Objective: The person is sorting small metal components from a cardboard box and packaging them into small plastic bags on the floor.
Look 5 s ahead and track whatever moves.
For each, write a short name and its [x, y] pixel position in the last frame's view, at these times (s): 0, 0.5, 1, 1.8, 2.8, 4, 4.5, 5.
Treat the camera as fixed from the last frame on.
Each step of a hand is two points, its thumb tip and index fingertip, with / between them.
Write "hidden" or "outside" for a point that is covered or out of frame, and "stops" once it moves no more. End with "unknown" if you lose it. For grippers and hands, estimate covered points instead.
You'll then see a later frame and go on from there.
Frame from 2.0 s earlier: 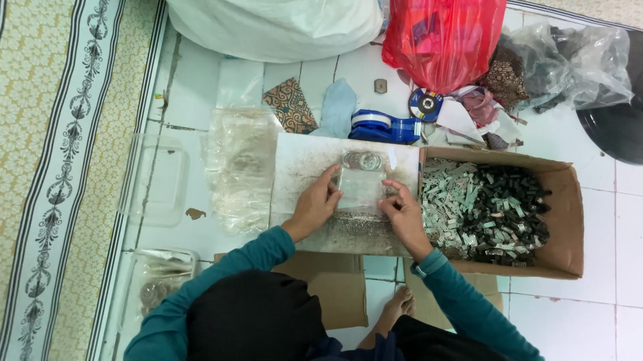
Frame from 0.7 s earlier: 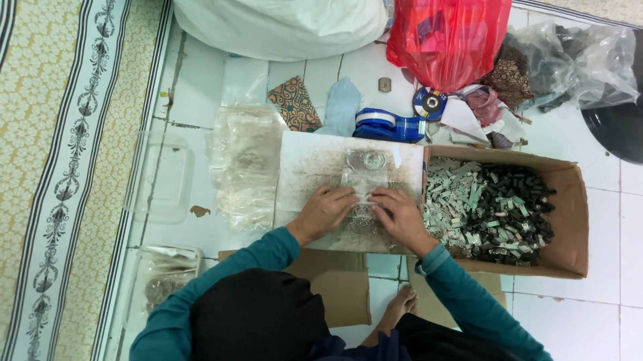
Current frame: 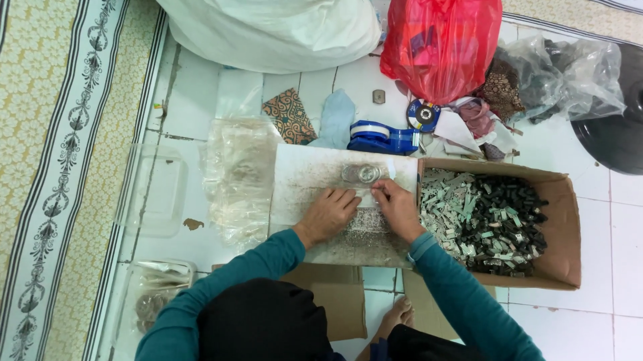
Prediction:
left hand: [356, 208]/[357, 199] [355, 204]/[353, 200] [347, 194]/[348, 190] [347, 194]/[345, 193] [350, 189]/[362, 185] stops
right hand: [371, 191]/[372, 188] [364, 210]/[367, 202] [373, 198]/[372, 192] [375, 196]/[373, 193] [392, 169]/[394, 166] [422, 136]/[422, 123] [430, 139]/[429, 130] [387, 179]/[377, 160]

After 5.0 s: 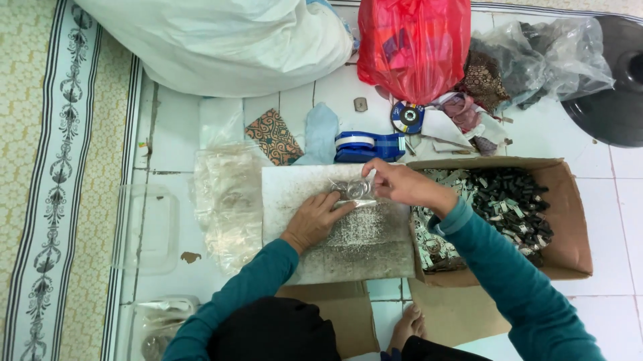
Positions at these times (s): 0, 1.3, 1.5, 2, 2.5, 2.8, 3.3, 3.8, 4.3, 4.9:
small clear bag of metal rings: [354, 194] [321, 212] [267, 236] [160, 340] [166, 333] stops
brown patterned cloth with green lining: [273, 137] [273, 137] [273, 137] [273, 137] [273, 137] [273, 137] [270, 134] [388, 137] [362, 129] [382, 153]
light blue cloth: [320, 133] [320, 133] [320, 133] [320, 133] [320, 133] [320, 133] [320, 133] [403, 128] hidden hidden
left hand: [338, 209]/[355, 204] [310, 212]/[307, 212] [251, 243]/[253, 235] [142, 341]/[149, 338] [156, 292]/[162, 285] [240, 182]/[251, 175] [290, 150]/[292, 156] [402, 129]/[404, 112] [377, 133]/[375, 129] [384, 153]/[390, 151]
right hand: [378, 195]/[366, 177] [334, 218]/[336, 208] [276, 233]/[280, 226] [175, 335]/[178, 328] [186, 292]/[180, 288] [271, 200]/[257, 197] [391, 218]/[383, 212] [398, 139]/[399, 119] [380, 150]/[373, 130] [391, 170]/[390, 174]

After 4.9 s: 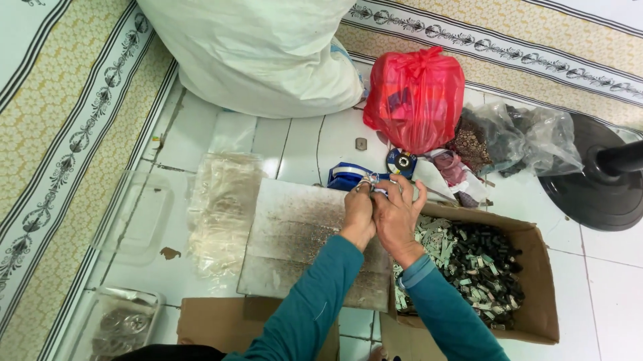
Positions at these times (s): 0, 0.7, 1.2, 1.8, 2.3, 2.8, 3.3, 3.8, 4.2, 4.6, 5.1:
brown patterned cloth with green lining: [369, 183] [344, 179] [307, 139] [309, 155] stops
thin dull metal ring: hidden hidden hidden hidden hidden [397, 244] [370, 238] [344, 232] stops
silver metal ring: hidden hidden hidden hidden hidden hidden hidden hidden [411, 236] [351, 231] [355, 229]
left hand: [370, 182]/[376, 182] [348, 178]/[355, 177] [316, 135]/[300, 123] [396, 265]/[394, 261] [403, 269]/[404, 268] [397, 243]/[395, 238] [368, 221]/[371, 211] [404, 263]/[404, 260] [413, 243]/[420, 236] [349, 226]/[355, 219] [409, 241]/[416, 242]
right hand: [373, 195]/[372, 198] [366, 204]/[352, 191] [436, 232]/[426, 228] [418, 293]/[418, 283] [424, 283]/[424, 277] [403, 243]/[402, 235] [400, 225]/[398, 216] [401, 265]/[403, 255] [415, 240]/[415, 234] [359, 228]/[355, 221] [413, 236]/[414, 230]

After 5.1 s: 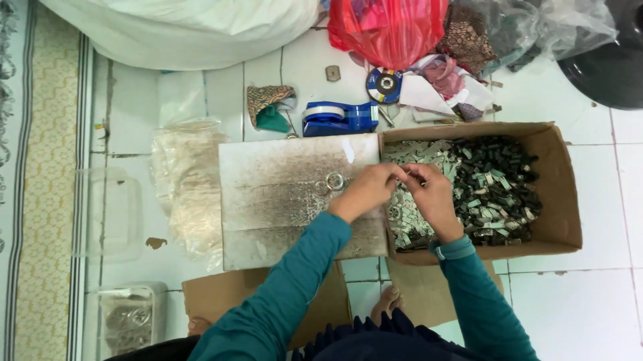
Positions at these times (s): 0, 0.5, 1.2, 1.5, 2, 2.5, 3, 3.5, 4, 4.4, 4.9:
wide shiny metal ring: hidden hidden [394, 184] [331, 188] [315, 187] stops
left hand: [396, 184]/[405, 183] [406, 198]/[411, 202] [392, 182]/[401, 175] [331, 184]/[335, 179] [401, 178]/[407, 176] [394, 188]/[393, 187] [398, 189]/[399, 188] [395, 183]/[401, 179] [401, 184]/[408, 180] [397, 183]/[406, 180] [412, 195]/[421, 186]
right hand: [403, 175]/[403, 167] [393, 220]/[399, 211] [400, 184]/[402, 178] [342, 188]/[341, 181] [406, 181]/[404, 174] [399, 199]/[401, 194] [407, 223]/[406, 224] [399, 200]/[404, 186] [420, 197]/[414, 196] [394, 199]/[398, 192] [421, 197]/[418, 189]

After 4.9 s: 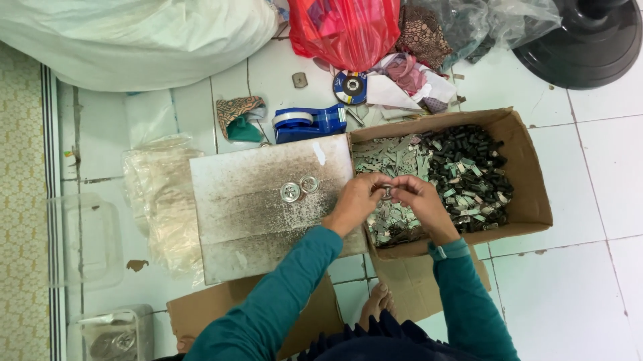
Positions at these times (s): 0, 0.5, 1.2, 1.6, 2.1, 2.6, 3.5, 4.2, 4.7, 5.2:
silver metal ring: [387, 192] [315, 201] stops
left hand: [384, 191]/[392, 181] [308, 196]/[312, 189] [399, 221]/[403, 225] [384, 224]/[385, 229] [384, 208]/[394, 193] [388, 200]/[396, 181] [353, 180]/[360, 161] [394, 212]/[402, 208] [387, 207]/[389, 194] [387, 213]/[386, 213]
right hand: [393, 192]/[390, 184] [316, 202]/[313, 190] [411, 219]/[405, 215] [401, 227]/[399, 219] [403, 215]/[407, 206] [393, 214]/[394, 199] [363, 183]/[363, 163] [414, 214]/[422, 213] [428, 204]/[423, 196] [408, 225]/[394, 215]

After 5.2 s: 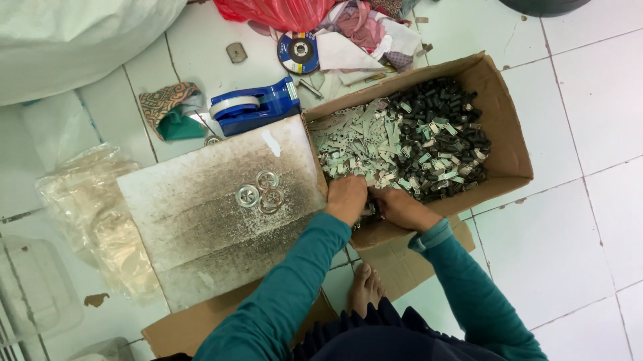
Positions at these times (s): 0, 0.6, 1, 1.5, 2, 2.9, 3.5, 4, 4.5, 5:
silver metal ring: hidden hidden hidden hidden hidden hidden [372, 180] [357, 180] [275, 199] [249, 209]
left hand: [358, 191]/[357, 191] [355, 187]/[355, 166] [356, 182]/[352, 154] [354, 176]/[348, 156] [353, 175]/[348, 155] [351, 173]/[350, 166] [364, 181]/[368, 170] [347, 178]/[352, 170] [267, 204]/[273, 194] [338, 167]/[348, 159]
right hand: [379, 204]/[364, 194] [394, 167]/[384, 142] [397, 161]/[389, 152] [393, 165]/[383, 161] [371, 165]/[378, 151] [361, 186]/[364, 175] [375, 172]/[378, 153] [362, 184]/[364, 177] [281, 199]/[279, 197] [367, 157]/[369, 152]

